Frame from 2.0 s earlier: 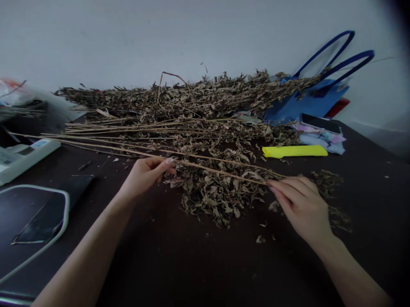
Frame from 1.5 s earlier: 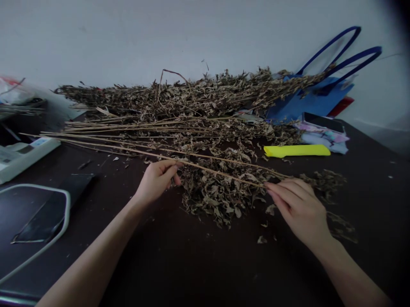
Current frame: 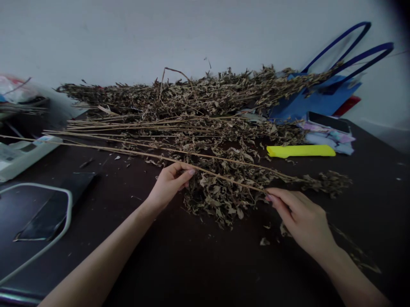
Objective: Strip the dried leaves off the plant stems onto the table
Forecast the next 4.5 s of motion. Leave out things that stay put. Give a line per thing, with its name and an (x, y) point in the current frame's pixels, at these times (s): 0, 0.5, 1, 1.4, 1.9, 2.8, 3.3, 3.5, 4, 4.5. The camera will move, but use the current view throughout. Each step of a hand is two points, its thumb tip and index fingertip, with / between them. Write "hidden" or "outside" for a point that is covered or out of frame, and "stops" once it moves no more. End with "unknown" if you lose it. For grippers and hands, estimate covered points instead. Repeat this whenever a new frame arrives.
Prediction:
long dried plant stem: (188, 165) (188, 167) (188, 162) (188, 165) (188, 169) (184, 169) (180, 170) (181, 170) (180, 170) (181, 162)
left hand: (196, 172)/(196, 171) (194, 171)/(197, 171) (198, 176)/(198, 171) (176, 155)/(184, 163) (181, 160)/(181, 175) (201, 177)/(205, 171) (206, 180)/(207, 181) (207, 179)/(206, 183) (206, 179)/(203, 185) (213, 185)/(210, 181)
right hand: (273, 199)/(267, 193) (271, 201)/(265, 194) (273, 200)/(267, 193) (271, 199)/(267, 193) (273, 197)/(269, 193) (269, 201)/(264, 196) (266, 202)/(261, 198) (266, 202)/(261, 198) (266, 202)/(259, 198) (265, 201)/(257, 197)

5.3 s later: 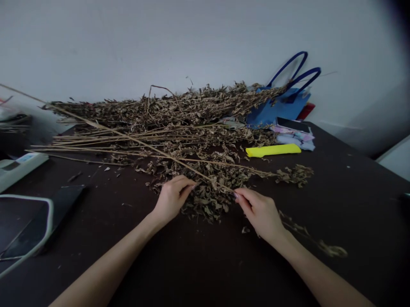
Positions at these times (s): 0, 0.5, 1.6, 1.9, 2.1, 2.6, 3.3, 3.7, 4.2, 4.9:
long dried plant stem: (167, 155) (165, 168) (166, 168) (167, 171) (168, 167) (161, 163) (166, 176) (166, 171) (165, 169) (160, 167)
left hand: (193, 186)/(199, 187) (192, 186)/(196, 186) (191, 191)/(194, 190) (188, 187)/(193, 184) (188, 187)/(193, 181) (183, 180)/(187, 173) (190, 181)/(194, 185) (176, 172)/(177, 176) (168, 168)/(167, 172) (162, 166)/(162, 169)
right hand: (240, 196)/(233, 195) (238, 193)/(234, 192) (238, 195)/(234, 192) (238, 196)/(234, 193) (240, 195)/(235, 193) (230, 183)/(226, 182) (225, 199)/(218, 183) (261, 180)/(254, 170) (249, 186)/(247, 184) (238, 194)/(236, 190)

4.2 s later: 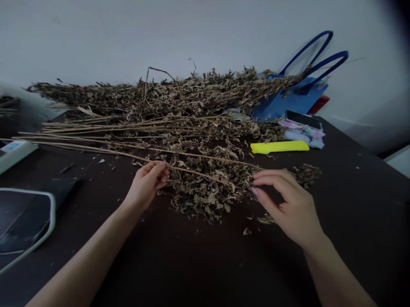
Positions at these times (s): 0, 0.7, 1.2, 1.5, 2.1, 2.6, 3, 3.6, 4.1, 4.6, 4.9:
long dried plant stem: (163, 165) (157, 162) (157, 164) (158, 164) (159, 165) (160, 163) (161, 163) (160, 159) (160, 165) (158, 169) (157, 172)
left hand: (167, 164)/(166, 168) (160, 161)/(160, 165) (177, 171)/(176, 171) (177, 173)/(180, 170) (179, 174)/(183, 169) (181, 174)/(188, 173) (172, 177)/(183, 171) (176, 178)/(182, 168) (167, 168)/(171, 164) (180, 175)/(183, 172) (182, 177)/(184, 178)
right hand: (257, 189)/(254, 186) (243, 195)/(241, 190) (244, 195)/(240, 194) (243, 196)/(239, 196) (240, 198)/(242, 206) (241, 195)/(248, 207) (243, 194)/(250, 206) (245, 193)/(249, 203) (244, 196)/(244, 202) (241, 203)/(239, 207) (239, 205)/(237, 209)

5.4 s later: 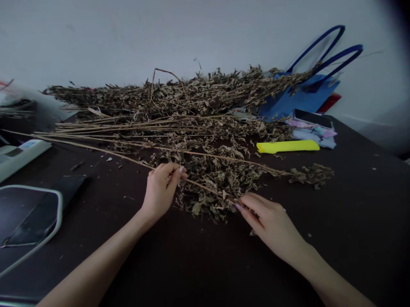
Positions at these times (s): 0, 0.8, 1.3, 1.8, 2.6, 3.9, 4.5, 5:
left hand: (181, 170)/(185, 172) (198, 188)/(199, 187) (205, 187)/(206, 186) (203, 189)/(203, 185) (204, 189)/(205, 183) (201, 185)/(202, 177) (199, 183)/(200, 182) (193, 178)/(193, 177)
right hand: (243, 206)/(241, 211) (243, 201)/(250, 214) (240, 205)/(242, 219) (239, 204)/(243, 218) (238, 206)/(242, 220) (239, 203)/(242, 215) (241, 201)/(244, 213) (241, 202)/(245, 212)

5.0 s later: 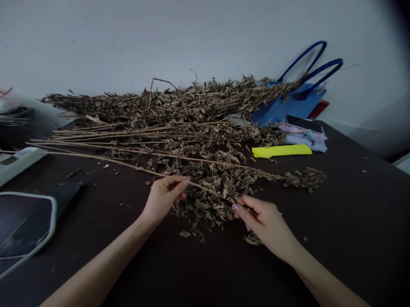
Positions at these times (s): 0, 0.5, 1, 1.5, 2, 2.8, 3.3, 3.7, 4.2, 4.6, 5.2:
long dried plant stem: (160, 175) (161, 184) (160, 188) (160, 187) (159, 187) (160, 178) (159, 181) (160, 183) stops
left hand: (189, 183)/(190, 182) (208, 200)/(204, 199) (216, 211)/(207, 205) (215, 211)/(210, 209) (206, 210)/(206, 208) (203, 195)/(202, 201) (204, 196)/(204, 206) (208, 201)/(208, 211) (213, 208)/(213, 218) (220, 219)/(220, 229) (213, 206)/(210, 217)
right hand: (237, 206)/(241, 217) (236, 215)/(231, 218) (233, 215)/(229, 220) (234, 216)/(228, 220) (231, 217)/(228, 224) (231, 216)/(225, 212) (233, 209)/(223, 207) (233, 210)/(228, 210) (233, 210)/(228, 213) (226, 218)/(221, 227) (241, 202)/(231, 193)

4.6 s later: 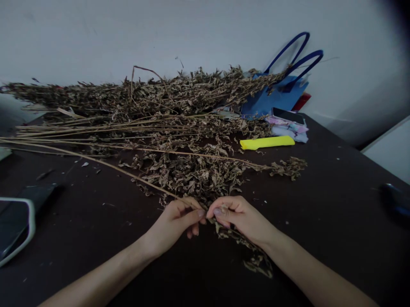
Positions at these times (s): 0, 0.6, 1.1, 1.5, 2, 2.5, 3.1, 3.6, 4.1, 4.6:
long dried plant stem: (146, 182) (145, 180) (141, 176) (140, 175) (140, 175) (141, 176) (140, 176) (140, 175) stops
left hand: (207, 211)/(206, 222) (199, 200)/(196, 210) (191, 191)/(188, 201) (187, 188)/(185, 198) (186, 186)/(183, 196) (188, 188)/(186, 197) (186, 187)/(183, 196) (188, 188)/(184, 198) (188, 187)/(186, 192) (199, 201)/(204, 198)
right hand: (212, 210)/(207, 219) (227, 194)/(217, 185) (228, 205)/(223, 207) (222, 220)/(217, 204) (223, 209)/(218, 207) (221, 207)/(219, 209) (228, 193)/(227, 192) (227, 196)/(224, 191) (221, 210)/(221, 217) (219, 208)/(221, 217)

